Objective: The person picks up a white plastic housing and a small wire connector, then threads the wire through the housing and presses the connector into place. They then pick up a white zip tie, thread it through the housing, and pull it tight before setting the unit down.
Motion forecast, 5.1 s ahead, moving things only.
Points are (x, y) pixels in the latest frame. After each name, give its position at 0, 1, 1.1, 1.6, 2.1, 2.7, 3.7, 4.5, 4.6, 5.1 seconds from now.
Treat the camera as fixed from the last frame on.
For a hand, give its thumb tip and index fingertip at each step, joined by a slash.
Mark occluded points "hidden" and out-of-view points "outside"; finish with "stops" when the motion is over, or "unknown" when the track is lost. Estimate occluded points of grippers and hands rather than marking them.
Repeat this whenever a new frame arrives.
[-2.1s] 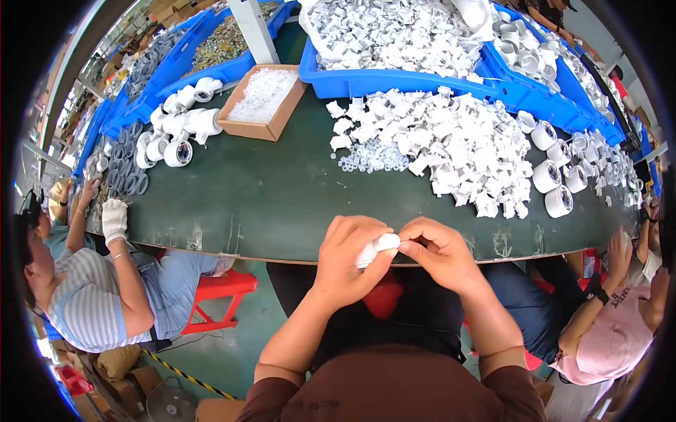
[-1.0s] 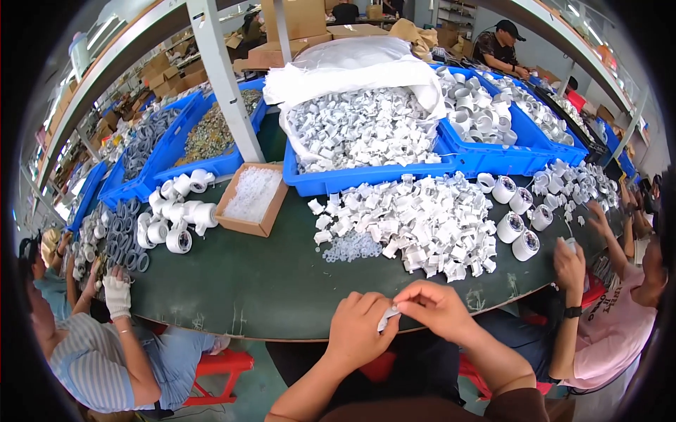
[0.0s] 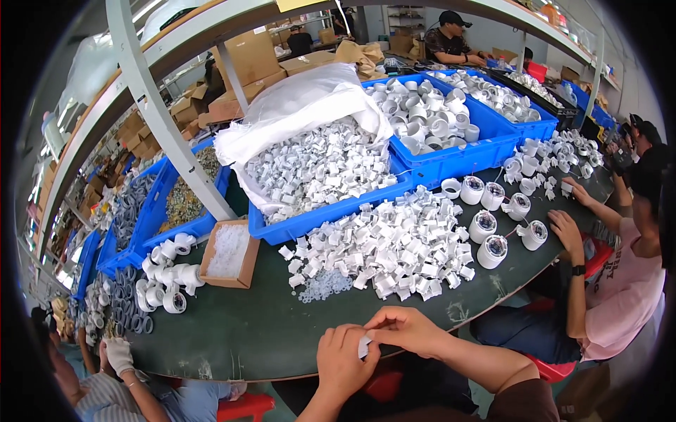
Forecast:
white cylindrical housing with wire: (364, 346) (272, 338) (237, 326) (212, 303) stops
white cylindrical housing with wire: (533, 234) (533, 234) (533, 234) (536, 234) (360, 339) (372, 344) (372, 353) (364, 346) (362, 346) (366, 339)
left hand: (372, 343)/(366, 334) (280, 337)/(269, 329) (254, 326)/(223, 308) (338, 348)/(334, 330) (367, 350)/(349, 327) (386, 349)/(370, 332) (362, 343)/(365, 337) (355, 345)/(353, 331) (346, 340)/(347, 335) (364, 331)/(364, 327)
right hand: (370, 334)/(366, 330) (375, 350)/(375, 346) (420, 325)/(423, 320) (530, 229)/(539, 221) (364, 357)/(373, 318) (384, 349)/(380, 344) (368, 341)/(369, 337) (358, 340)/(357, 337) (360, 338)/(360, 336) (370, 327)/(367, 326)

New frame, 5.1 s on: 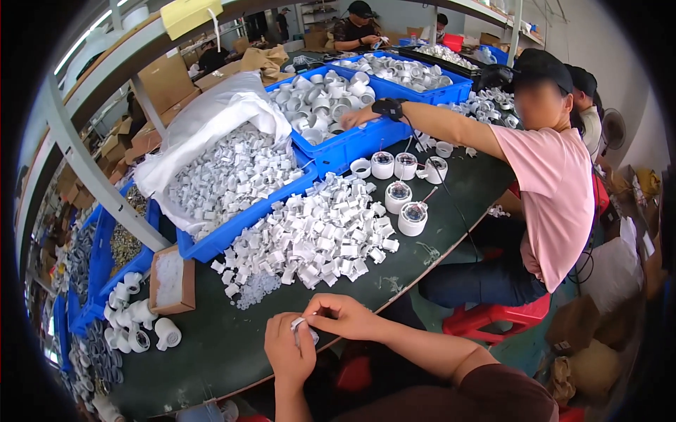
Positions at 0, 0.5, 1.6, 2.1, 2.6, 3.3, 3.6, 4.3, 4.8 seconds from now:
white cylindrical housing with wire: (304, 333) (303, 335) (284, 346) (282, 349) (286, 350) (307, 354) (283, 346) (283, 338) (280, 351)
small white plastic connector cap: hidden hidden hidden (350, 265) (352, 256) (311, 321) (313, 324) (288, 331) (280, 339)
left hand: (303, 326)/(302, 322) (308, 332)/(305, 326) (279, 339)/(285, 337) (280, 340)/(285, 335) (282, 340)/(291, 336) (303, 345)/(316, 339) (289, 337)/(289, 330) (296, 339)/(292, 321) (294, 342)/(286, 332)
right hand: (308, 321)/(306, 321) (314, 329)/(310, 328) (370, 297)/(366, 293) (351, 266)/(348, 253) (357, 266)/(351, 254) (322, 331)/(306, 313) (322, 335)/(306, 312) (305, 342)/(295, 325) (301, 333)/(295, 329)

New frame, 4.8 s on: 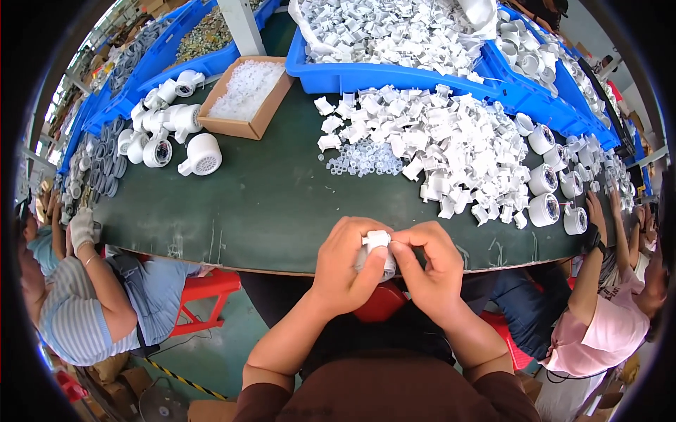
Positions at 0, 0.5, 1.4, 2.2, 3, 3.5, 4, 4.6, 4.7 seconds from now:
white cylindrical housing with wire: (379, 262) (378, 251) (366, 247) (380, 251) (328, 238) (209, 167) stops
white cylindrical housing with wire: (544, 210) (544, 210) (544, 210) (544, 210) (544, 210) (548, 213) (377, 238) (398, 249) (398, 250)
small white plastic connector cap: (377, 241) (388, 237) (377, 235) (385, 238) (342, 229) (226, 169) stops
left hand: (382, 250)/(381, 233) (381, 249)/(383, 233) (379, 248)/(383, 231) (386, 248)/(380, 231) (337, 233)/(329, 217) (332, 232)/(314, 192) (387, 249)/(378, 215) (397, 248)/(398, 234) (402, 248)/(401, 233)
right hand: (398, 245)/(397, 237) (406, 196)/(405, 193) (402, 211)/(401, 200) (393, 237)/(390, 226) (400, 247)/(399, 238) (544, 207)/(557, 202) (385, 275)/(395, 223) (409, 245)/(413, 241) (410, 244)/(412, 240)

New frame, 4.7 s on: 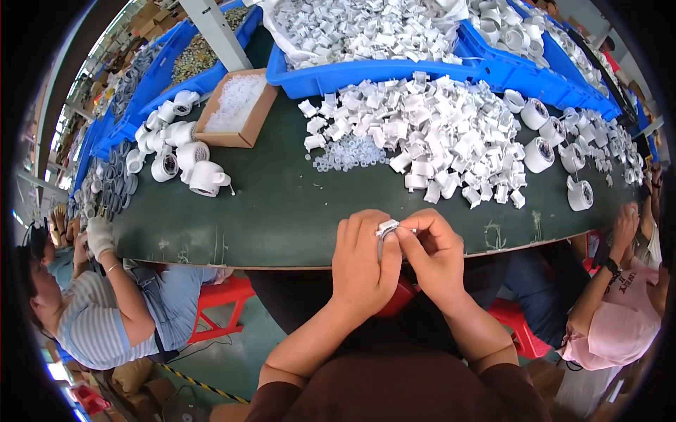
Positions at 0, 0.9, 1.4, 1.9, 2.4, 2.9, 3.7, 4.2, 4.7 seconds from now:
white cylindrical housing with wire: (387, 241) (379, 252) (391, 263) (378, 256) (370, 236) (364, 247) stops
small white plastic connector cap: hidden (470, 197) (417, 227) (407, 214) (377, 223) (373, 228) (375, 227) (379, 230) (373, 232)
left hand: (390, 238)/(388, 223) (388, 239)/(386, 234) (391, 229)/(406, 226) (372, 229)/(381, 224) (368, 232)/(373, 214) (375, 239)/(372, 220) (373, 236)/(373, 219) (378, 240)/(375, 228) (376, 241)/(369, 225)
right hand: (399, 234)/(400, 230) (472, 204)/(475, 194) (433, 228)/(428, 208) (407, 230)/(402, 201) (384, 244)/(377, 216) (383, 239)/(383, 215) (398, 162)/(397, 158) (393, 231)/(384, 223) (382, 227)/(380, 223)

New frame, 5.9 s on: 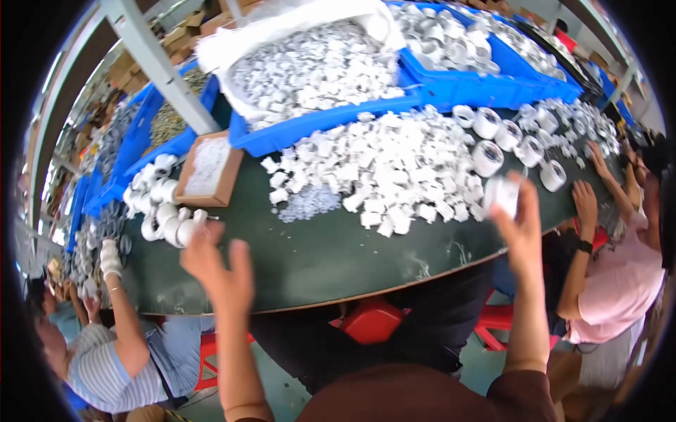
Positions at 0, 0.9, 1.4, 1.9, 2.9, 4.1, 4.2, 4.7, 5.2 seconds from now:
white cylindrical housing with wire: (501, 197) (314, 287) (354, 287) (354, 287) (348, 280) (367, 269) (366, 270) (339, 289) (329, 283)
small white plastic connector cap: hidden hidden (473, 212) (476, 213) (471, 233) (367, 261) (367, 262) (348, 273) (343, 269)
left hand: (234, 245)/(216, 227) (344, 274)/(339, 261) (348, 283)/(348, 273) (337, 279)/(341, 275) (338, 268)/(342, 265) (366, 273)/(366, 253) (367, 273)/(367, 253) (355, 280)/(351, 264) (354, 275)/(347, 257)
right hand: (490, 208)/(509, 178) (360, 267)/(357, 260) (356, 283)/(352, 275) (477, 228)/(480, 207) (471, 247)/(465, 224) (371, 281)/(372, 255) (371, 280)/(373, 254) (365, 271)/(362, 267) (349, 207)/(349, 204)

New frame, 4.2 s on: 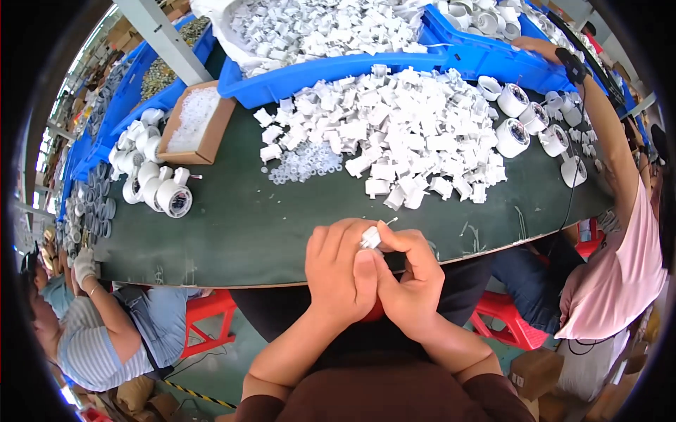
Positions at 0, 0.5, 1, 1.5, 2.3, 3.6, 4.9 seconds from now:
white cylindrical housing with wire: (370, 248) (351, 262) (351, 252) (354, 254) (345, 258) (190, 207) (190, 207)
white cylindrical housing with wire: (512, 137) (512, 137) (512, 137) (512, 137) (512, 137) (445, 199) (341, 265)
small white plastic connector cap: (371, 237) (349, 248) (346, 242) (354, 242) (351, 244) (194, 182) (194, 182)
left hand: (370, 250)/(372, 226) (354, 257)/(351, 238) (353, 250)/(347, 228) (354, 252)/(348, 241) (349, 251)/(339, 240) (274, 238)/(255, 208) (348, 251)/(345, 242)
right hand: (372, 257)/(378, 227) (367, 247)/(364, 241) (353, 170)/(353, 167) (384, 223)/(379, 207) (356, 239)/(350, 230) (441, 232)/(470, 181) (382, 248)/(379, 235)

